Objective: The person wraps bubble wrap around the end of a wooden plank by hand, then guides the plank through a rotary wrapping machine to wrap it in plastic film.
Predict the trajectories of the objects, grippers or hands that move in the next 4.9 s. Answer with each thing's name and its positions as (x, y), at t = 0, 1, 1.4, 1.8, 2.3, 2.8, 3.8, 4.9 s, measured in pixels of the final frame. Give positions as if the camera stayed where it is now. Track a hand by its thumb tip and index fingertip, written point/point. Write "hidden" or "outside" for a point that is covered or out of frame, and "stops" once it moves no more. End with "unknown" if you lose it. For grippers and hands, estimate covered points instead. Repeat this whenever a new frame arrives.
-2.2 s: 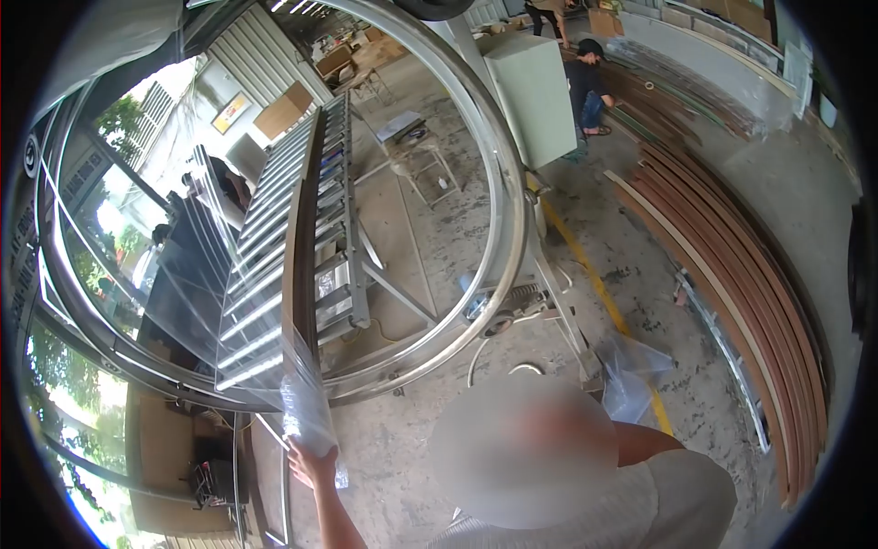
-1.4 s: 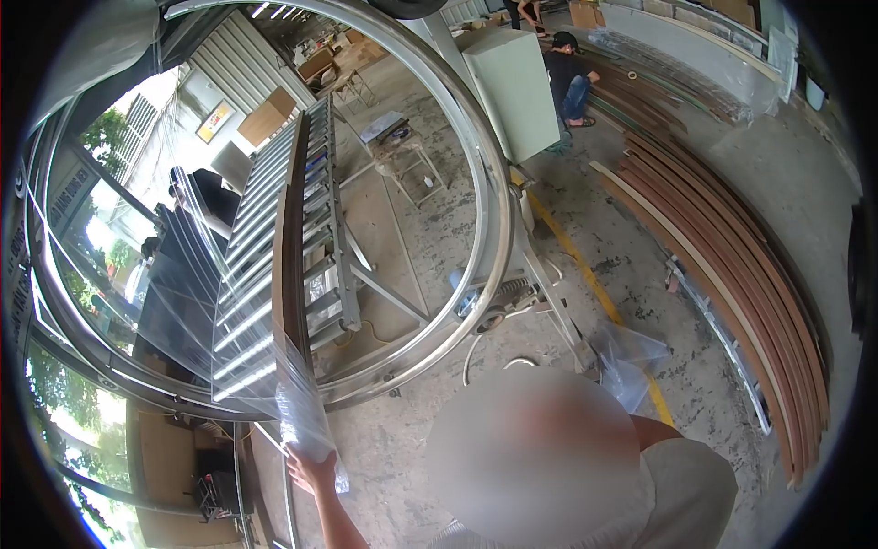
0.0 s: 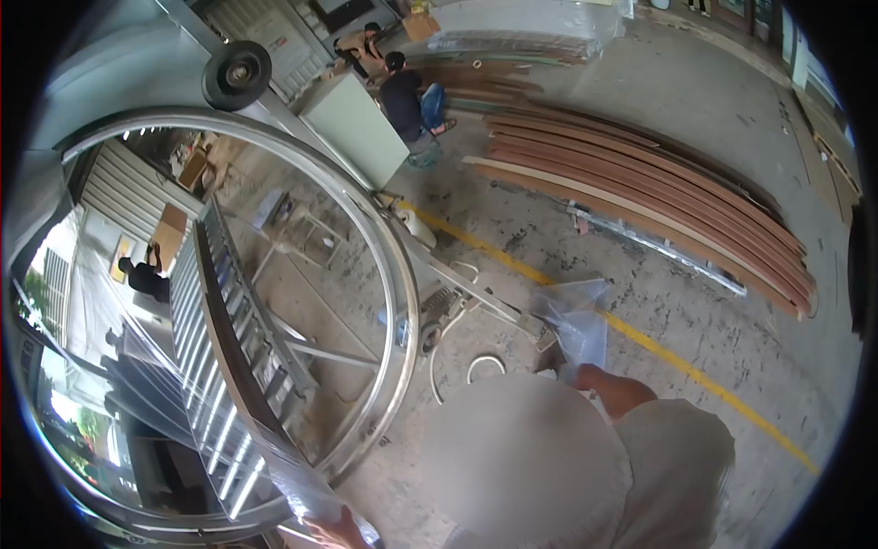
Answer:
long wooden plank bundle with bubble-wrapped end: (233, 371) (228, 395) (229, 393) (229, 390) (231, 390) (232, 390) (237, 401) (239, 473)
right hand: (572, 387)/(578, 388) (560, 416)/(566, 410) (574, 420)/(580, 414) (566, 417)/(572, 411) (570, 418)/(574, 413) (572, 417)/(577, 412) (572, 418)/(578, 413) (534, 412)/(539, 405)

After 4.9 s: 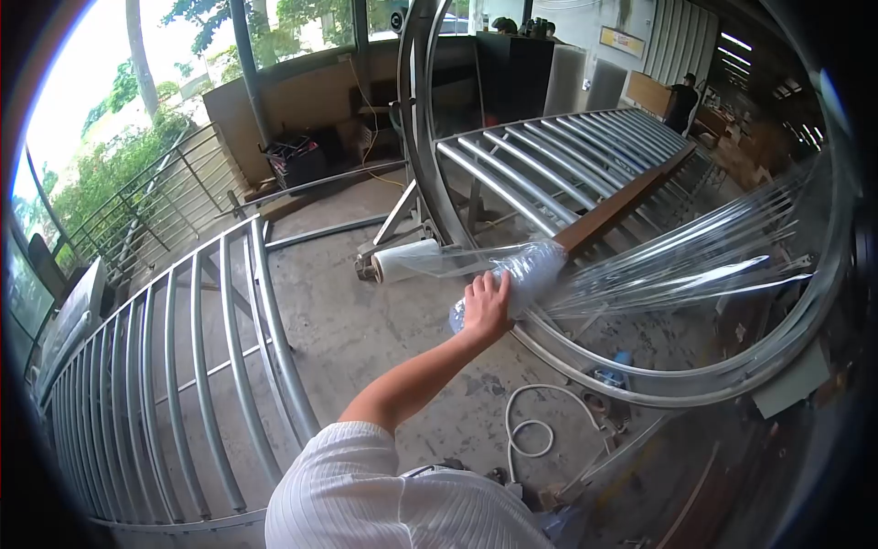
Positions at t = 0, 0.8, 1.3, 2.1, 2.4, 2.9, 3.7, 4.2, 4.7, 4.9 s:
long wooden plank bundle with bubble-wrapped end: (590, 228) (623, 237) (618, 237) (616, 259) (608, 254) (645, 240) (602, 244) stops
right hand: (542, 513)/(544, 515) (515, 533)/(514, 535) (515, 529)/(511, 534) (508, 536)/(514, 534) outside (609, 479)/(613, 476) (595, 481)/(596, 480) (573, 503)/(572, 506) stops

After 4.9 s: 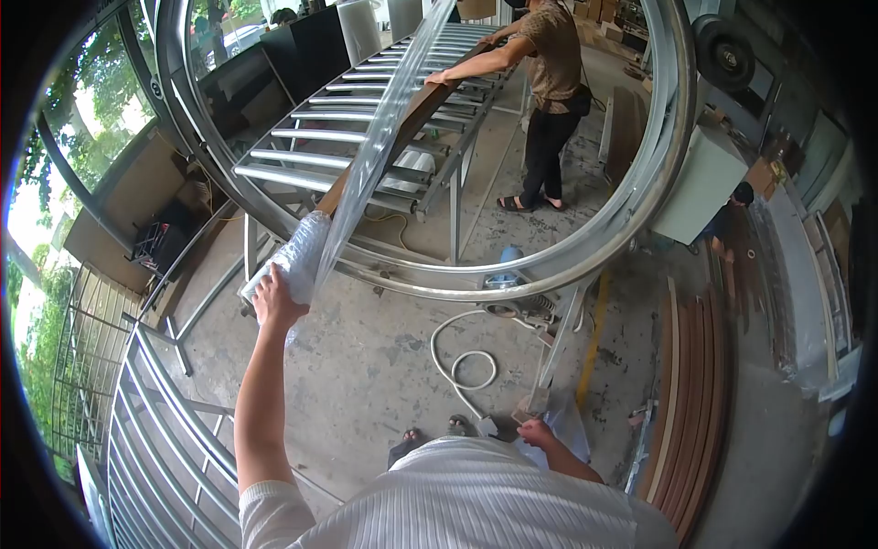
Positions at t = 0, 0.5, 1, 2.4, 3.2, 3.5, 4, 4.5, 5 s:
long wooden plank bundle with bubble-wrapped end: (350, 181) (335, 193) (284, 285) (315, 226) (260, 283) (251, 297) (224, 349) (210, 367) (206, 388)
left hand: (302, 311)/(271, 263) (302, 304)/(270, 279) (294, 325)/(257, 287) (276, 358)/(235, 321) (244, 414)/(205, 384) (237, 421)/(201, 392) (221, 449)/(189, 423) (207, 458)/(177, 429) (205, 475)/(172, 448)
right hand: (515, 430)/(519, 433) (517, 430)/(521, 429) (532, 491)/(537, 486) (542, 482)/(544, 477) (494, 499)/(496, 496) (483, 510)/(486, 509) (466, 506)/(468, 504) (484, 518)/(490, 513) (461, 509)/(465, 504)

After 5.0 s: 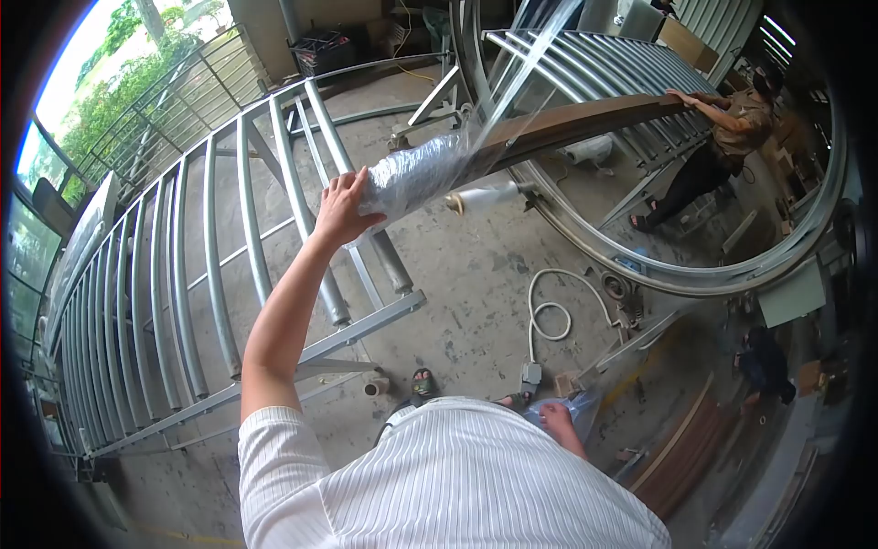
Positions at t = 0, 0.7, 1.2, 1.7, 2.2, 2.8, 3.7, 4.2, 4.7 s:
long wooden plank bundle with bubble-wrapped end: (501, 141) (503, 140) (518, 135) (494, 147) (498, 147) (466, 151) (454, 151) (443, 148) (438, 148)
left hand: (378, 218)/(365, 168) (374, 229)/(355, 169) (386, 224)/(372, 164) (364, 237)/(352, 178) (351, 239)/(344, 184) (322, 243)/(314, 194) (308, 248)/(301, 199) (270, 247)/(262, 201) (297, 247)/(283, 189)
right hand: (541, 408)/(542, 406) (527, 415)/(529, 416) (531, 410)/(533, 410) (532, 408)/(533, 408) (524, 413)/(525, 413) (519, 404)/(521, 405) (523, 402)/(525, 402) (514, 402)/(517, 401) (514, 412)/(518, 411)

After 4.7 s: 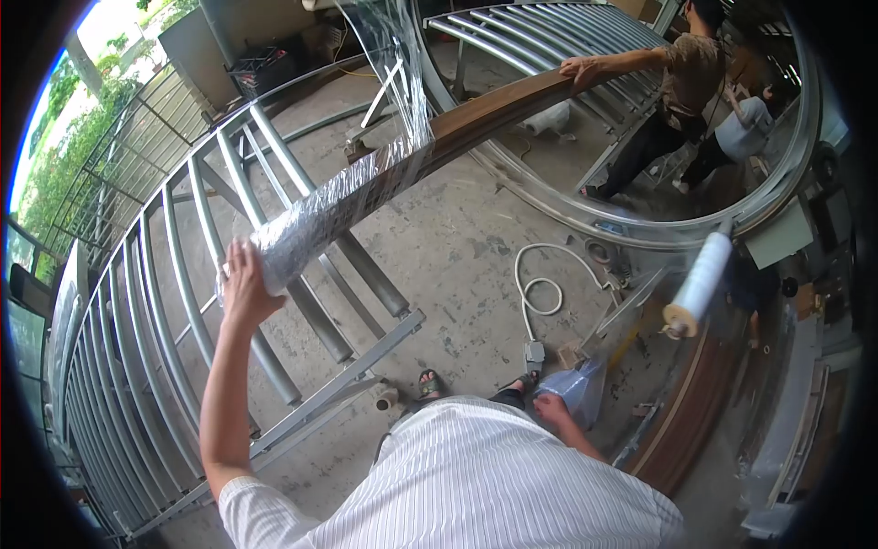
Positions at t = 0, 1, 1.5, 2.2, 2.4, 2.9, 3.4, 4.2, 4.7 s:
long wooden plank bundle with bubble-wrapped end: (409, 156) (391, 170) (382, 180) (387, 177) (384, 181) (365, 190) (365, 192) (373, 184) (363, 198)
left hand: (281, 294)/(252, 235) (299, 255)/(274, 223) (287, 265)/(263, 234) (281, 272)/(259, 238) (277, 275)/(256, 241) (269, 278)/(247, 246) (260, 286)/(242, 254) (332, 242)/(301, 211) (310, 261)/(279, 233)

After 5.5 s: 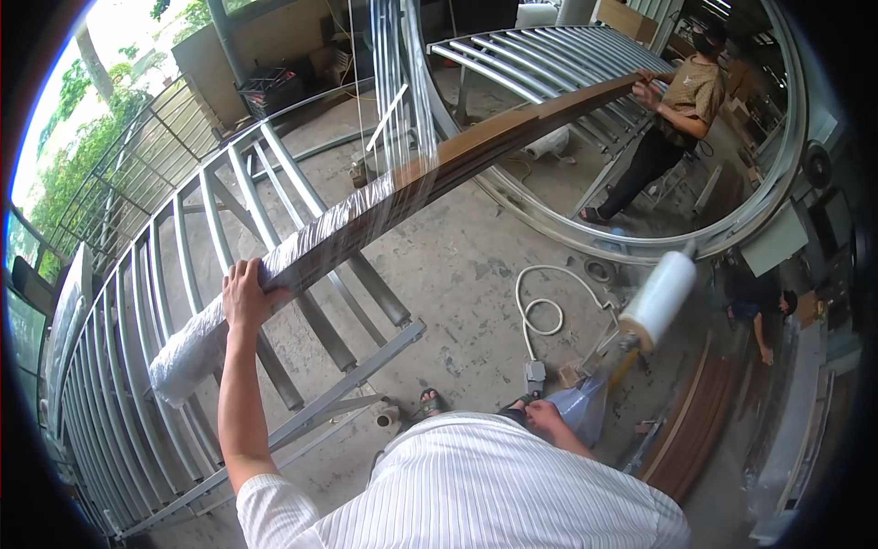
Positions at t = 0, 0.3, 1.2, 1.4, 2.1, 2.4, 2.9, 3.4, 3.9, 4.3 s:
long wooden plank bundle with bubble-wrapped end: (364, 215) (369, 213) (359, 221) (362, 218) (362, 221) (345, 230) (344, 232) (334, 239) stops
left hand: (285, 294)/(260, 263) (286, 294)/(260, 264) (257, 317)/(232, 286) (289, 289)/(253, 246) (353, 240)/(325, 226) (336, 251)/(310, 235) (332, 253)/(306, 234) (321, 260)/(296, 239) (316, 267)/(291, 243) (317, 267)/(292, 243)

